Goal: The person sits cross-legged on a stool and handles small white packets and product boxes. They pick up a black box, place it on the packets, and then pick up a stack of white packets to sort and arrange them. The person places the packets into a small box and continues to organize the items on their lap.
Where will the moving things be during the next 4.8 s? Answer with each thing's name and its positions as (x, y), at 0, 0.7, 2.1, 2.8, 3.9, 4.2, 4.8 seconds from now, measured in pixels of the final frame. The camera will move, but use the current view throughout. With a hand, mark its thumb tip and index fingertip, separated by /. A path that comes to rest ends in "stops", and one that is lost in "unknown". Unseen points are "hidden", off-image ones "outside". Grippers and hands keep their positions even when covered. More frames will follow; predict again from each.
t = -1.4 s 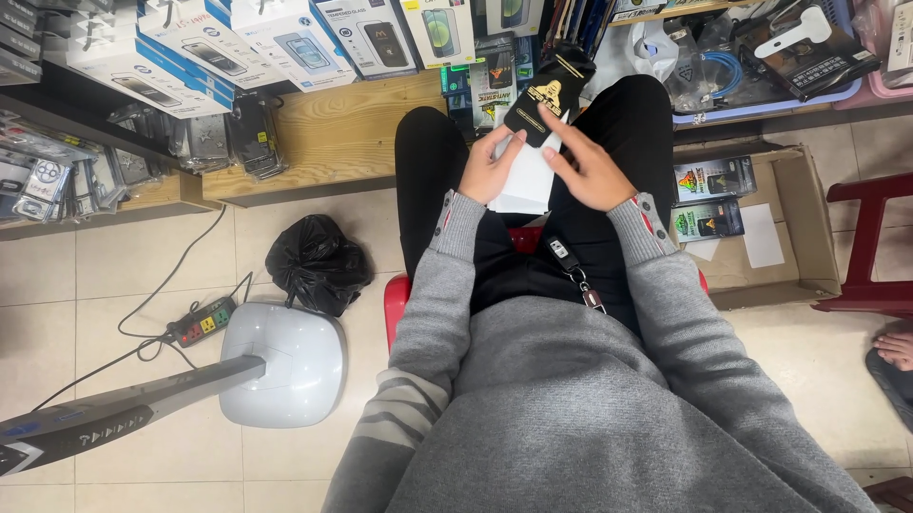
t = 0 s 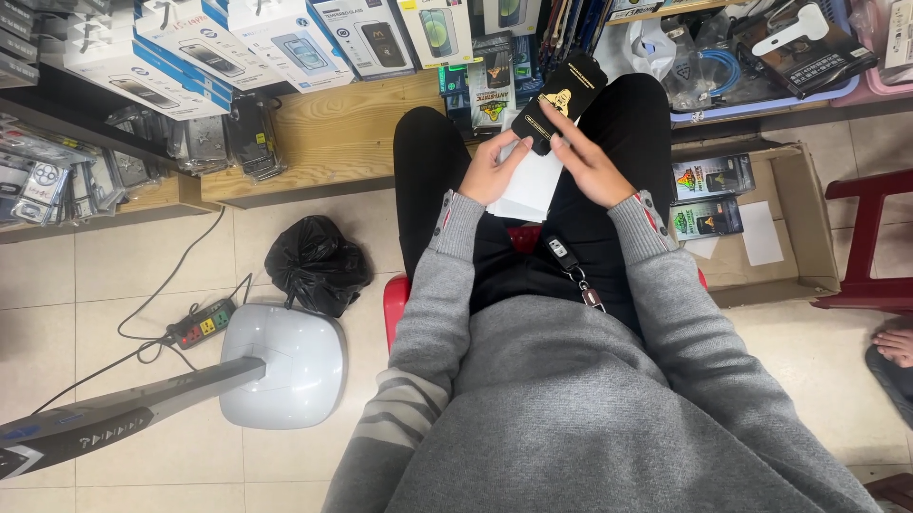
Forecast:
right hand: (554, 139)/(544, 103) (608, 101)/(582, 80) (563, 127)/(543, 115) (565, 126)/(571, 81) (601, 101)/(622, 59) (566, 128)/(578, 79) (553, 146)/(537, 129)

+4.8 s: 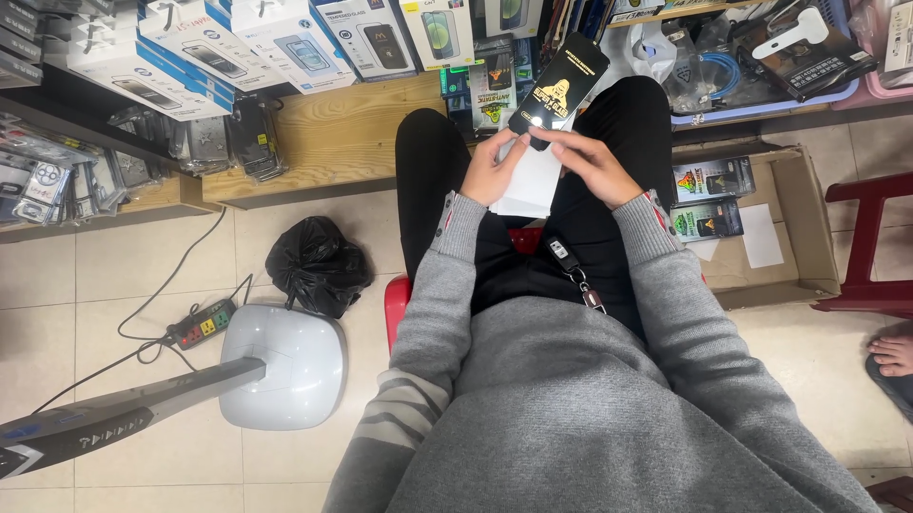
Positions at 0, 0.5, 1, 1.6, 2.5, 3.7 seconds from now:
black screen protector with gold logo: (558, 93) (570, 111) (565, 104) (574, 107) stops
left hand: (528, 137)/(536, 141) (535, 151)/(547, 146) stops
right hand: (554, 147)/(538, 130) (603, 102)/(615, 62) (543, 159)/(538, 113) (570, 129)/(558, 108) (540, 158)/(538, 110) (578, 118)/(613, 62)

